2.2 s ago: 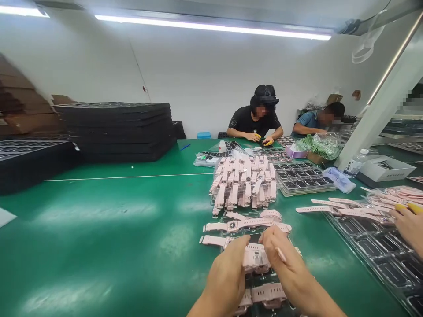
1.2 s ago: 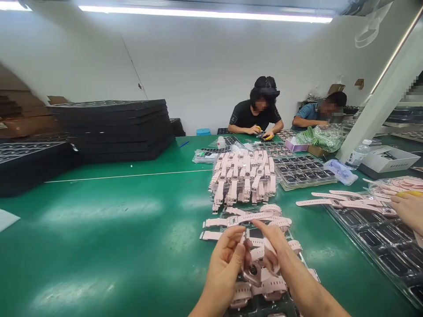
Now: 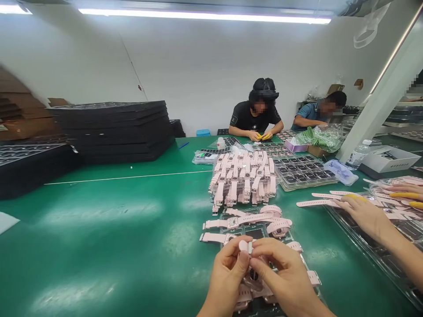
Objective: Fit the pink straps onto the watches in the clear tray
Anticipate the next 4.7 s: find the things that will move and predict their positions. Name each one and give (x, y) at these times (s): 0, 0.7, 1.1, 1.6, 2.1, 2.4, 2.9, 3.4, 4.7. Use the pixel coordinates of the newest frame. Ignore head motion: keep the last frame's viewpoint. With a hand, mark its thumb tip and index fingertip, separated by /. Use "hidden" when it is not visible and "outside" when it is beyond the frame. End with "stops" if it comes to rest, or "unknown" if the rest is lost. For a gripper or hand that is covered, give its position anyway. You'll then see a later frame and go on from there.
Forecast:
pink-strapped watch: (252, 271) (273, 294) (260, 262) (262, 253) (248, 257) (255, 270) (259, 257) (257, 256) (253, 258)
left hand: (246, 251)/(251, 242) (278, 288)/(281, 299) (257, 262)/(264, 247) (250, 264)/(262, 254) (245, 247)/(242, 241) (253, 256)/(255, 246) (255, 256)/(257, 242) (255, 252)/(256, 243) (253, 257)/(255, 247)
right hand: (253, 259)/(250, 258) (276, 222)/(273, 235) (256, 252)/(251, 251) (260, 239)/(258, 253) (258, 265)/(248, 240) (252, 276)/(246, 252) (260, 251)/(265, 259) (264, 245)/(262, 215) (262, 249)/(251, 250)

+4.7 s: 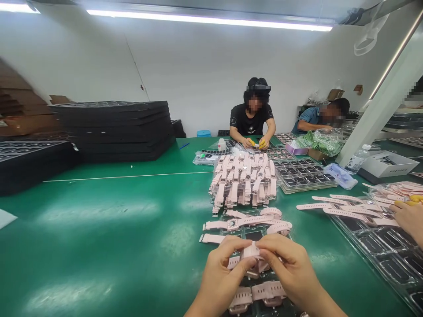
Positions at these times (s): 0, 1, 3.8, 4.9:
pink-strapped watch: (254, 260) (254, 261) (277, 272) (253, 233)
right hand: (263, 251)/(253, 252) (259, 254)/(253, 262) (265, 272)/(262, 260) (248, 215)/(253, 216)

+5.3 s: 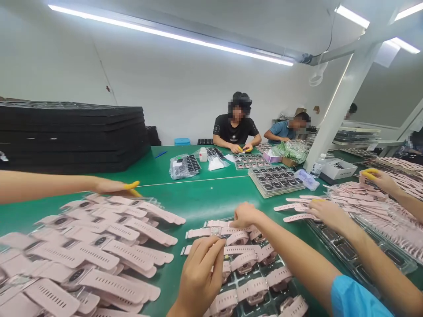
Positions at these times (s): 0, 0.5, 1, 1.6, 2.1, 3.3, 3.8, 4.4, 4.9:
pink-strapped watch: (235, 225) (242, 209) (222, 249) (242, 260) (238, 264) (238, 262) (236, 264) (235, 272) (247, 284)
left hand: (219, 249)/(228, 244) (222, 245)/(222, 228) (214, 237)/(217, 236) (240, 269)/(243, 242) (240, 263)/(242, 248) (224, 247)/(229, 240) (229, 247)/(229, 241) (230, 249)/(238, 243) (252, 269)/(253, 282)
right hand: (231, 222)/(236, 222) (239, 203)/(240, 208) (250, 264)/(245, 244) (241, 249)/(240, 249) (237, 250)/(240, 253) (238, 254)/(238, 253) (239, 258)/(235, 259) (237, 261)/(233, 250) (248, 234)/(245, 245)

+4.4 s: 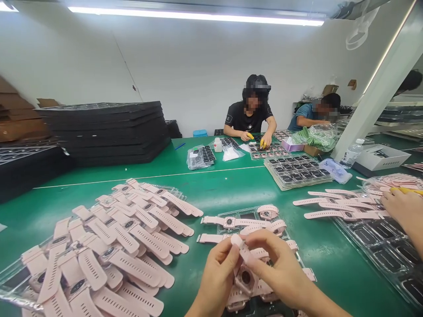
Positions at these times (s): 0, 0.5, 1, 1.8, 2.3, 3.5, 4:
pink-strapped watch: (245, 271) (256, 289) (261, 286) (255, 249) (243, 257) (248, 250) (253, 256)
left hand: (240, 245)/(249, 238) (263, 271)/(266, 281) (270, 273)/(269, 283) (245, 257)/(251, 235) (243, 255)/(250, 244) unknown
right hand: (248, 257)/(244, 246) (260, 233)/(257, 242) (268, 223)/(264, 232) (256, 231)/(257, 249) (248, 255)/(239, 244) (253, 249)/(248, 231) (259, 241)/(252, 230)

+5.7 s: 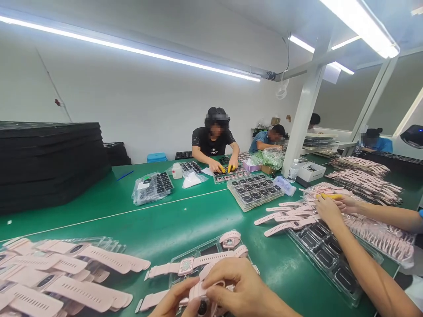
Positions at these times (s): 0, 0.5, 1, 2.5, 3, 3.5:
pink-strapped watch: (205, 298) (204, 292) (201, 302) (207, 307) (215, 314) outside
right hand: (208, 292)/(197, 291) (206, 290)/(206, 273) (207, 297)/(198, 301) (211, 283)/(204, 289) outside outside/(200, 307)

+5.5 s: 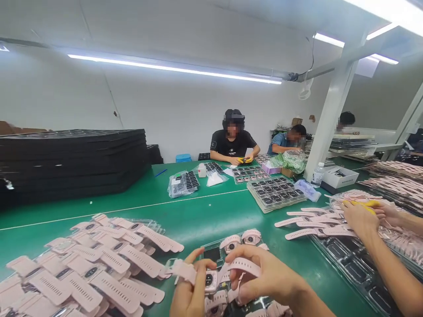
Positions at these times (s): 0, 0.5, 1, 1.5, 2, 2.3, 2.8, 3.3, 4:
pink-strapped watch: (210, 280) (233, 288) (238, 289) (239, 296) (235, 303) (235, 304) (236, 304) (238, 316) (235, 281)
right hand: (240, 306)/(230, 263) (247, 259)/(241, 275) (238, 272)/(232, 270) (251, 269)/(238, 257) (236, 263)/(236, 271) (236, 262)/(237, 275) (241, 264)/(234, 261) (239, 266)/(240, 276) (236, 272)/(236, 282)

